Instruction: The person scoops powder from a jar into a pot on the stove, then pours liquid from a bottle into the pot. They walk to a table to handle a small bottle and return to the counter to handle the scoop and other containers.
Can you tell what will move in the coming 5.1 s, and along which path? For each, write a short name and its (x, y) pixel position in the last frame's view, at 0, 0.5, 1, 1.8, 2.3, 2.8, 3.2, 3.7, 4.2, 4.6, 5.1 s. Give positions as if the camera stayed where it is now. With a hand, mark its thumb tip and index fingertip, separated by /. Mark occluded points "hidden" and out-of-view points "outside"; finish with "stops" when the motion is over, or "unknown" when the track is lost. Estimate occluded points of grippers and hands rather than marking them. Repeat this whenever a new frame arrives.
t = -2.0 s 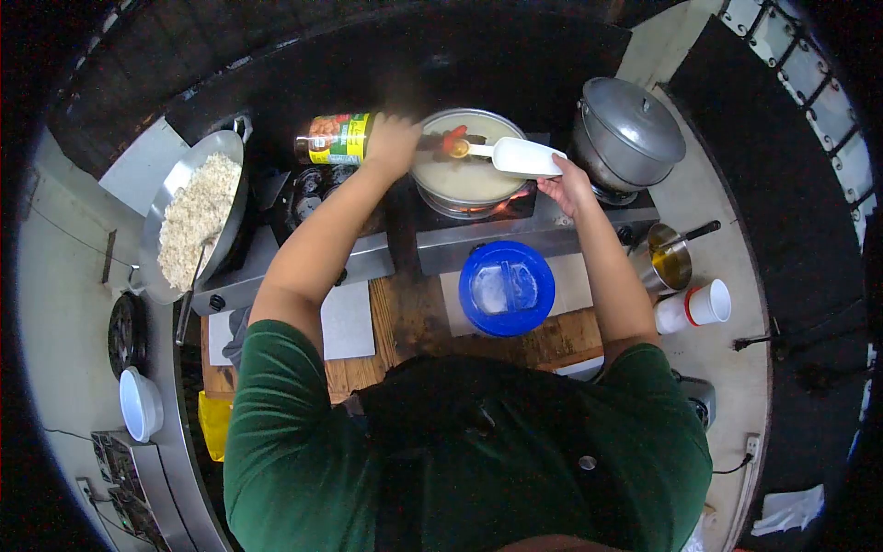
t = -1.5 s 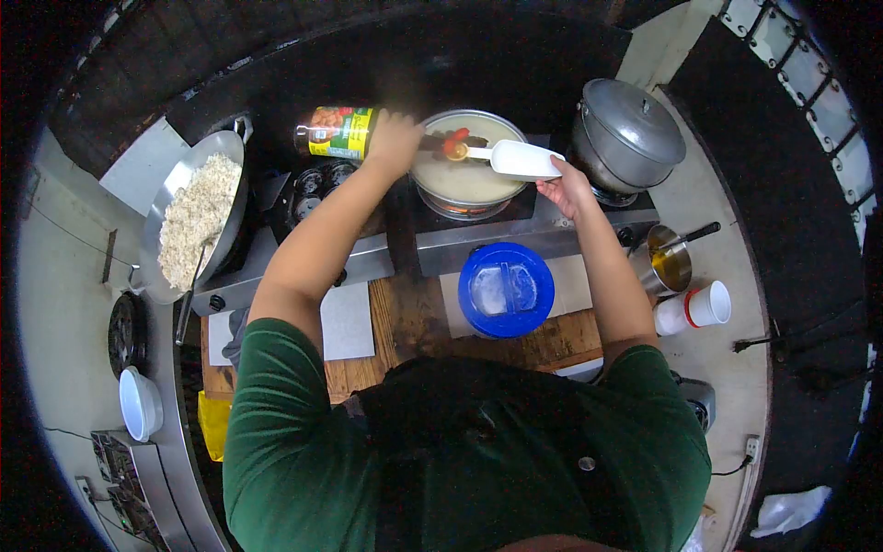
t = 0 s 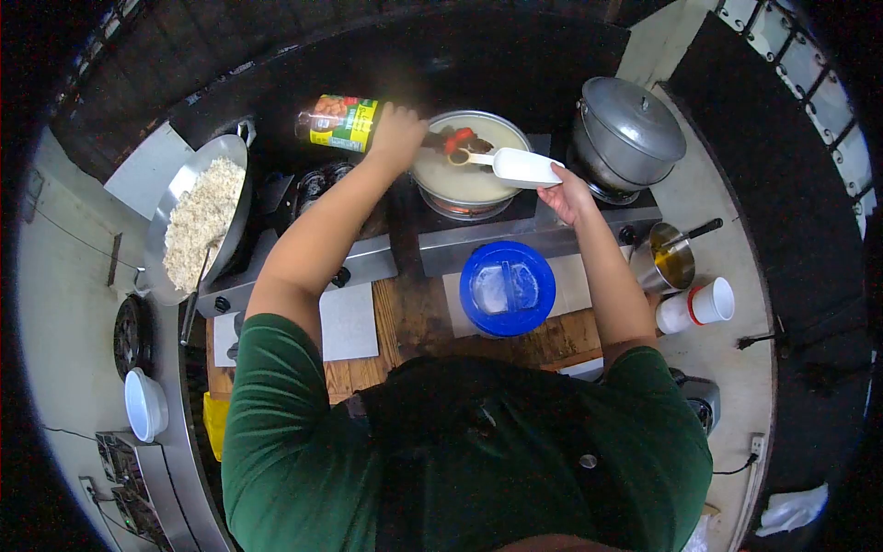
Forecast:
sauce bottle with yellow label and red cap: (363, 127) (361, 136) (391, 194) (362, 150) (370, 137) (374, 127) (374, 121) (374, 123) (392, 190) (367, 174) (369, 144)
left hand: (415, 132)/(417, 126) (413, 134)/(414, 128) (417, 151)/(413, 132) (412, 145)/(412, 138) (419, 139)/(421, 136) (422, 135)/(423, 130) (423, 131)/(424, 127) (423, 131)/(424, 127) (430, 148)/(425, 131) stops
right hand: (551, 164)/(543, 163) (554, 166)/(545, 167) (554, 171)/(547, 155) (547, 183)/(545, 168) (546, 181)/(544, 174) (548, 182)/(544, 177) (548, 183)/(544, 178) (550, 184)/(545, 181) (556, 181)/(554, 165) (553, 191)/(536, 167) (543, 190)/(541, 179)

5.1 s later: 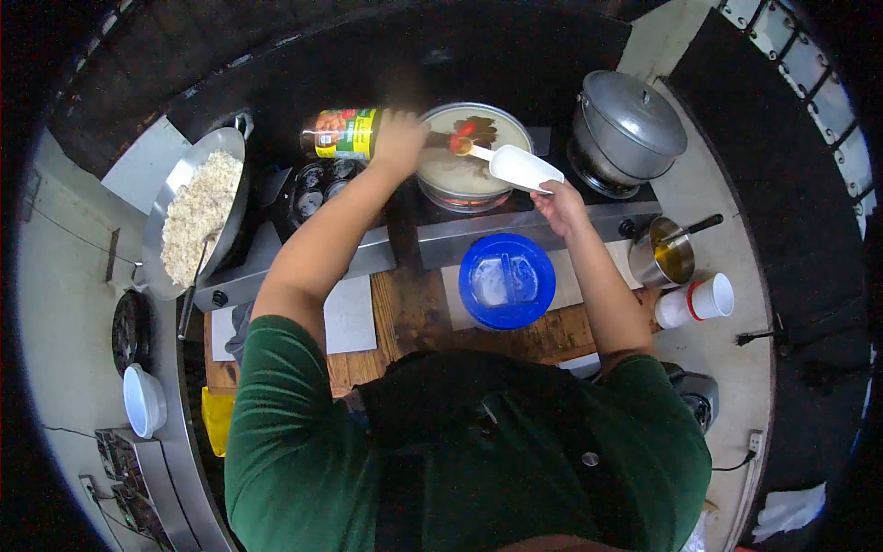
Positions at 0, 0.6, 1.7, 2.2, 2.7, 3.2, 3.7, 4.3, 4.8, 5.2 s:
sauce bottle with yellow label and red cap: (367, 135) (369, 126) (385, 101) (390, 97) (397, 87) (401, 64) (385, 92) (380, 269) (304, 367) (304, 411)
white plastic scoop: (516, 166) (515, 170) (514, 175) (515, 177) (517, 179) (516, 179) (518, 176) (509, 176) (507, 198) (478, 204)
left hand: (427, 142)/(419, 129) (422, 131)/(421, 123) (433, 125)/(432, 118) (437, 121)/(435, 116) (441, 120)/(440, 112) (447, 103)/(446, 96) (438, 114)/(438, 109) (372, 210)/(331, 190) (235, 342)/(210, 336) (235, 416)/(218, 421)
right hand: (543, 183)/(541, 171) (542, 184)/(541, 175) (540, 189)/(538, 180) (541, 191)/(538, 184) (547, 188)/(539, 184) (546, 189)/(540, 185) (547, 189)/(541, 183) (549, 190)/(534, 165) (545, 215)/(523, 192) (519, 217)/(496, 191)

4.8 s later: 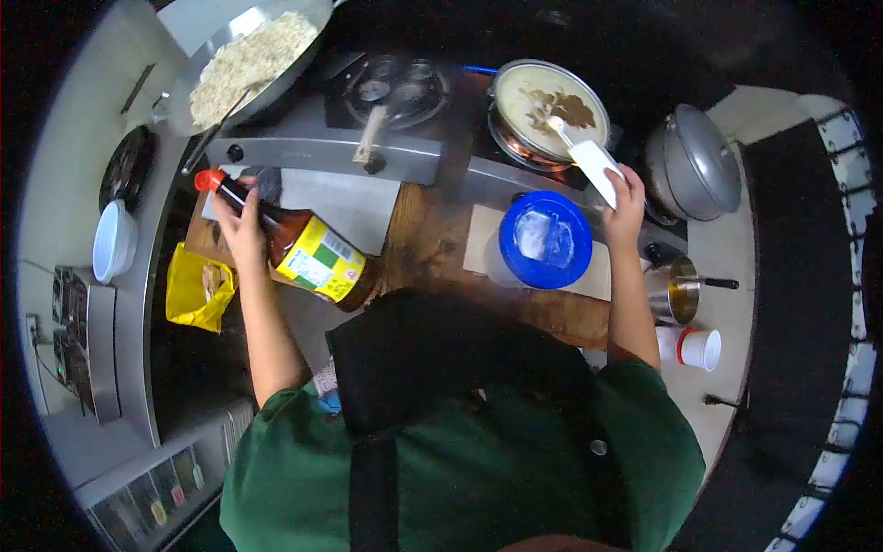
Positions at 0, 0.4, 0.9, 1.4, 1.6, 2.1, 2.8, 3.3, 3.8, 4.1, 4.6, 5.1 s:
sauce bottle with yellow label and red cap: (304, 246) (277, 295) (208, 298) (203, 278) (203, 278) (203, 278) hidden hidden hidden hidden hidden hidden
white plastic scoop: (590, 164) (575, 154) (582, 150) (601, 170) (573, 158) (555, 166) (620, 389) outside outside outside hidden hidden
left hand: (253, 186)/(226, 171) (207, 276)/(187, 276) (160, 294)/(147, 305) (211, 278)/(206, 274) (253, 314)/(252, 311) (290, 307)/(293, 307) (358, 306)/(360, 305) (439, 533)/(444, 531) outside outside outside unknown
right hand: (616, 196)/(609, 166) (599, 185)/(592, 152) (601, 170)/(600, 142) (611, 184)/(622, 166) (581, 177)/(593, 151) (567, 201)/(560, 165) (593, 420)/(627, 407) outside outside outside outside outside

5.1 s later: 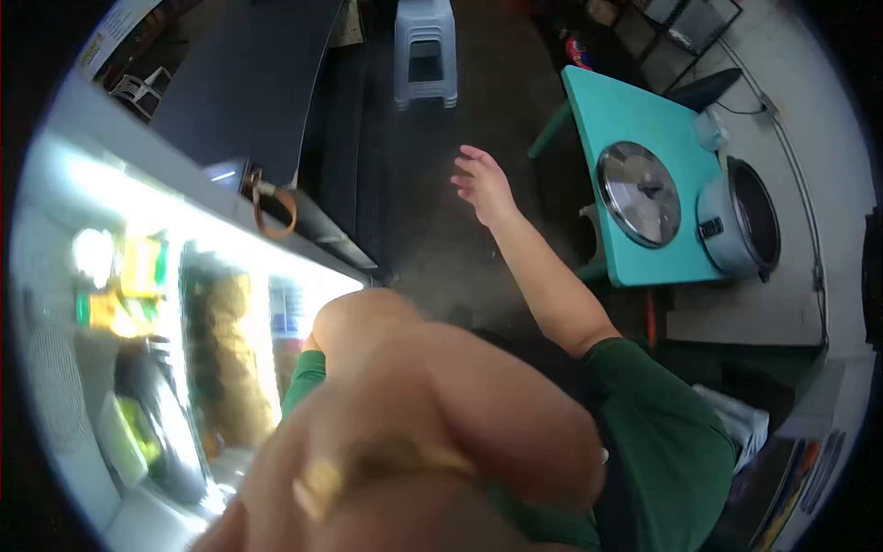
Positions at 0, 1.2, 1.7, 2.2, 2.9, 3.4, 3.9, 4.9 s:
sauce bottle with yellow label and red cap: hidden hidden hidden hidden hidden hidden outside (509, 3)
left hand: outside outside outside outside outside outside outside (487, 3)/(485, 11)
right hand: (461, 158)/(463, 146) (522, 10)/(520, 12) outside outside outside outside outside outside

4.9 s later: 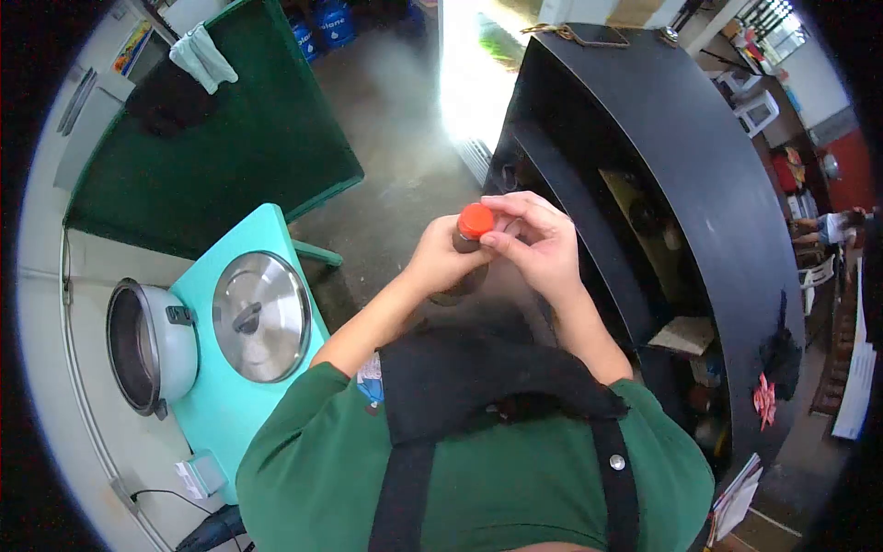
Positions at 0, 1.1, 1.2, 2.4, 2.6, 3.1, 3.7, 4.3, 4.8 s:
sauce bottle with yellow label and red cap: (462, 262) (370, 7) outside outside outside stops
left hand: (497, 244)/(492, 226) (385, 14)/(382, 12) (379, 4)/(375, 1) outside outside outside outside outside outside
right hand: (492, 230)/(492, 199) outside outside outside outside stops

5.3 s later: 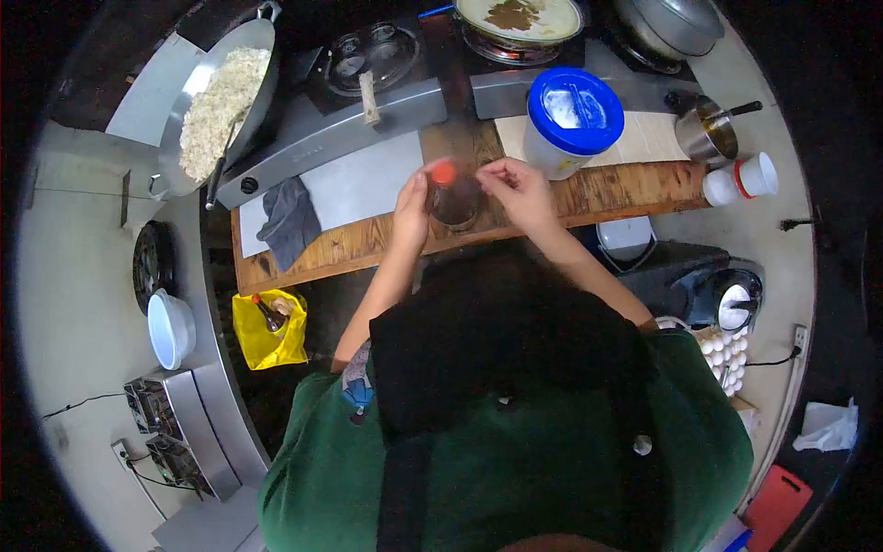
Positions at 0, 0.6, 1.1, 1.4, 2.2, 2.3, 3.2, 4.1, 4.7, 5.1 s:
sauce bottle with yellow label and red cap: (451, 197) (452, 201) (453, 186) (454, 185) (452, 184) (453, 183) (452, 184) (452, 185) (464, 183) (461, 186)
left hand: (425, 167)/(444, 156) (425, 170)/(452, 164) (433, 162)/(453, 170) (434, 161)/(455, 169) (440, 162)/(455, 167) (435, 162)/(453, 166) (445, 165)/(454, 171) (447, 164)/(456, 172) (447, 163)/(465, 167) (449, 168)/(471, 166)
right hand: (479, 183)/(481, 164) (449, 189)/(449, 163) (451, 188)/(447, 162) (449, 188)/(445, 160) (456, 189)/(465, 187) (454, 190)/(464, 188) (449, 186)/(452, 175) (457, 185)/(455, 172) (468, 189)/(471, 172) (476, 181)/(473, 170)

